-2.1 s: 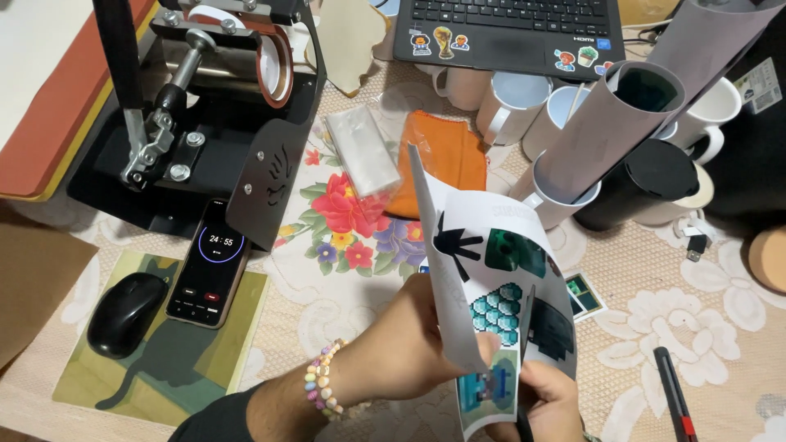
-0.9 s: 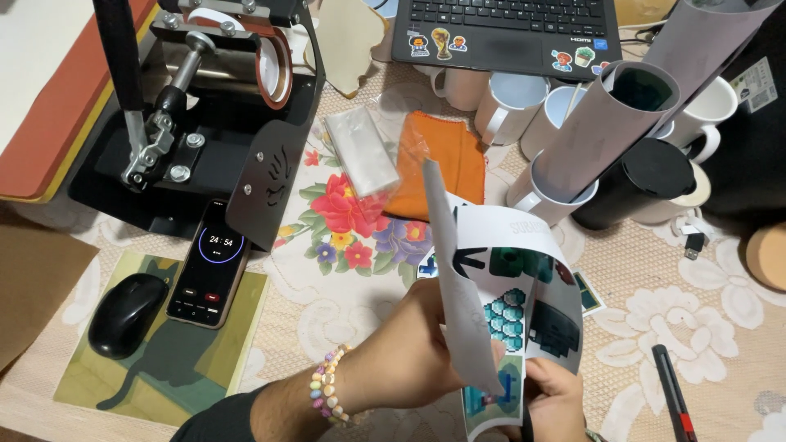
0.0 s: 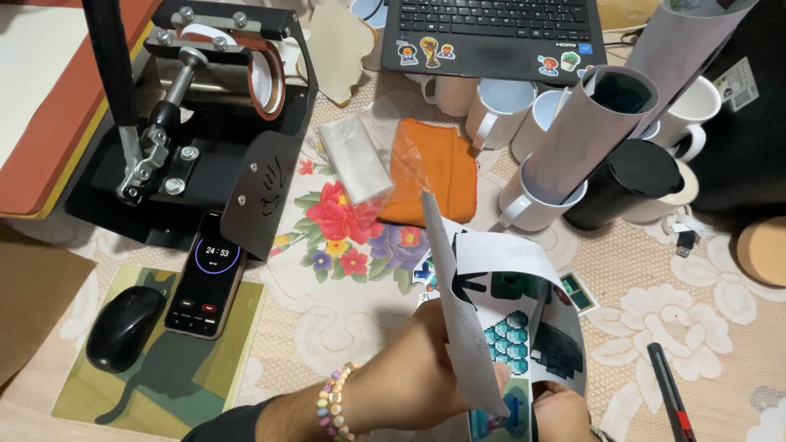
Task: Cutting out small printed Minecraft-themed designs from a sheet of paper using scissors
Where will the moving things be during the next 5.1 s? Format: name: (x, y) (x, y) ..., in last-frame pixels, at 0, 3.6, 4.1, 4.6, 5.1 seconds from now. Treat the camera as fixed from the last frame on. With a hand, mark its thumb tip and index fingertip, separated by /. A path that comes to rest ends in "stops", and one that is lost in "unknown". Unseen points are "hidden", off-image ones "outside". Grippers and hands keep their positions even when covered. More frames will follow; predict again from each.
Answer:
printed Minecraft design sheet: (504, 319) (571, 348) (575, 343) (536, 328) (460, 291)
black-handled scissors: (533, 399) hidden hidden (541, 252) (536, 356)
left hand: (509, 374)/(458, 382) (499, 334)/(505, 287) (519, 385)/(528, 295) (503, 355)/(505, 252) (425, 303)/(435, 214)

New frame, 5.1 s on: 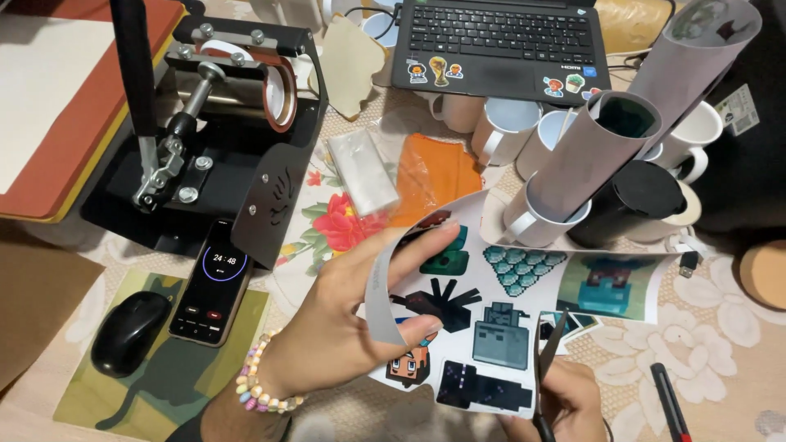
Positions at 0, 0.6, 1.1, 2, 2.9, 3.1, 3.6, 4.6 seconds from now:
printed Minecraft design sheet: (473, 307) (490, 333) (494, 338) (495, 337) (495, 335) (494, 335) (480, 332) (430, 354)
black-handled scissors: (543, 374) (556, 365) (559, 363) (560, 359) (558, 360) (558, 360) (570, 361) hidden
left hand: (438, 318)/(450, 230) (457, 336)/(477, 253) (460, 345)/(481, 258) (460, 343)/(478, 257) (461, 343)/(476, 255) (462, 341)/(477, 254) (455, 330)/(476, 245) (399, 361)/(462, 278)
right hand: (497, 406)/(527, 358) (499, 394)/(499, 359) (500, 396)/(509, 362) (491, 398)/(504, 363) (498, 399)/(516, 380) (497, 394)/(514, 375) (510, 379)/(533, 383) unknown

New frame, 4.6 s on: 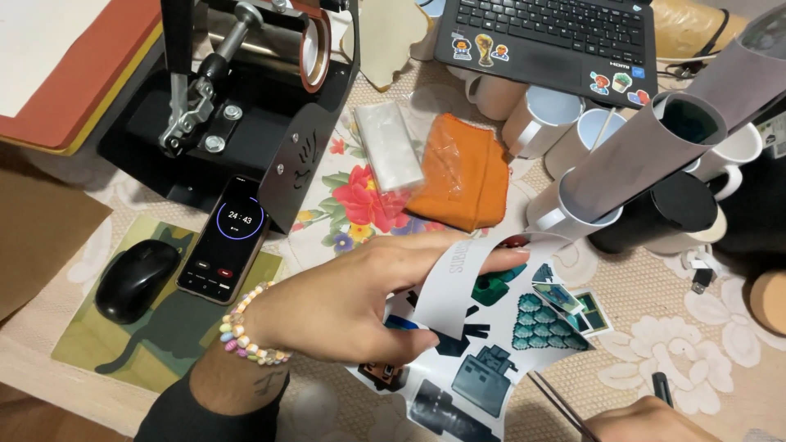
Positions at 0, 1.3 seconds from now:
printed Minecraft design sheet: (473, 334) (480, 354)
left hand: (435, 338)/(517, 260) (442, 362)/(529, 295)

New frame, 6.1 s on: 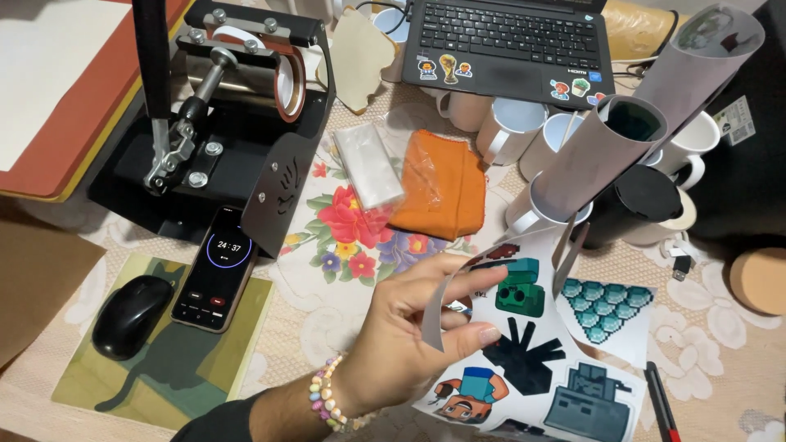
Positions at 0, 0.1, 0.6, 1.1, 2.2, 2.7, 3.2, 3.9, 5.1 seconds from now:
printed Minecraft design sheet: (531, 344) (524, 346) (495, 351) (538, 333) (432, 331) hidden hidden (433, 345) (441, 344)
black-handled scissors: hidden hidden (662, 302) (654, 300) (482, 381) (476, 370) (485, 364) (486, 364) (494, 358)
left hand: (495, 334)/(498, 281) (494, 331)/(494, 282) (480, 325)/(483, 286) (516, 367)/(511, 273) (460, 307)/(410, 333) unknown

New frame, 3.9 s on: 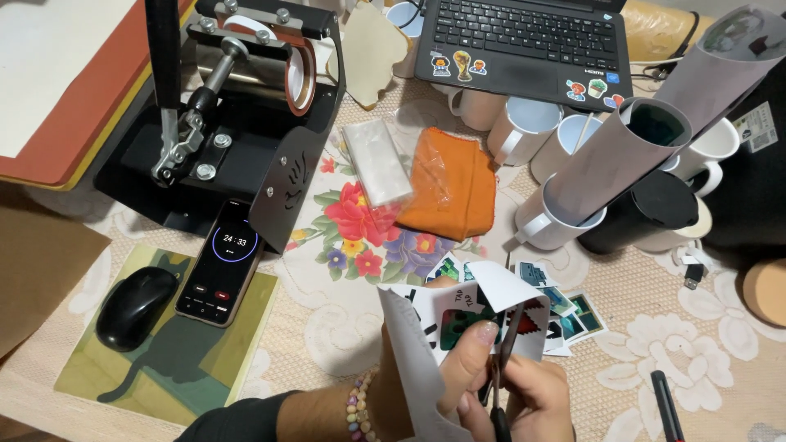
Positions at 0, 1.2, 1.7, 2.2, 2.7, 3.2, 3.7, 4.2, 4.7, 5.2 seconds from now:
printed Minecraft design sheet: (448, 341) (453, 341) (454, 338) (453, 336) (462, 341) (467, 345) (466, 344) (462, 343) (454, 342) (440, 313)
black-handled scissors: (499, 362) (505, 357) (508, 353) (508, 351) (516, 345) (523, 349) (521, 345) (524, 345) (523, 344) (562, 339)
left hand: (486, 326)/(463, 300) (490, 335)/(452, 291) (492, 336)/(455, 296) (495, 335)/(459, 325) (504, 349)/(456, 326) (496, 353)/(466, 307) (489, 338)/(477, 345) (498, 350)/(468, 296) (498, 331)/(473, 362) (495, 321)/(445, 241)
right hand: (465, 397)/(504, 354) (469, 402)/(514, 366) (471, 399)/(515, 363) (468, 392)/(480, 379) (473, 388)/(483, 382) (482, 384)/(492, 376) (478, 380)/(493, 389) (481, 381)/(497, 386) (479, 374)/(499, 382) (509, 365)/(524, 358)

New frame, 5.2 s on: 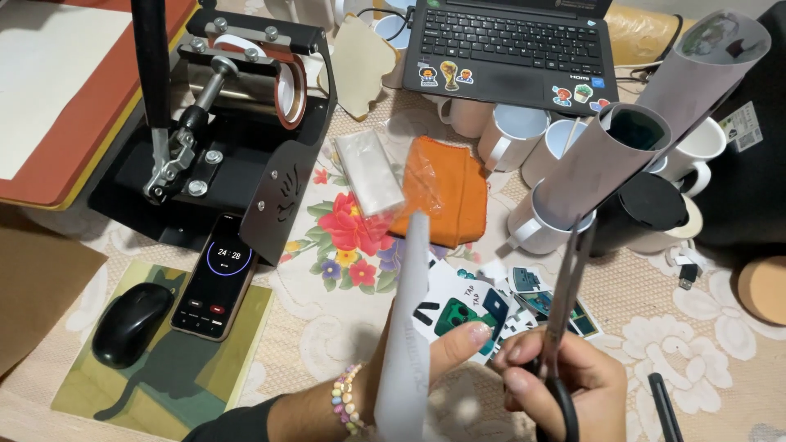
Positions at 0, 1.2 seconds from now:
printed Minecraft design sheet: (430, 322) (465, 318)
black-handled scissors: (554, 344) (572, 350)
left hand: (483, 329)/(434, 250) (430, 320)/(457, 326)
right hand: (502, 372)/(517, 364) (523, 346)/(544, 345)

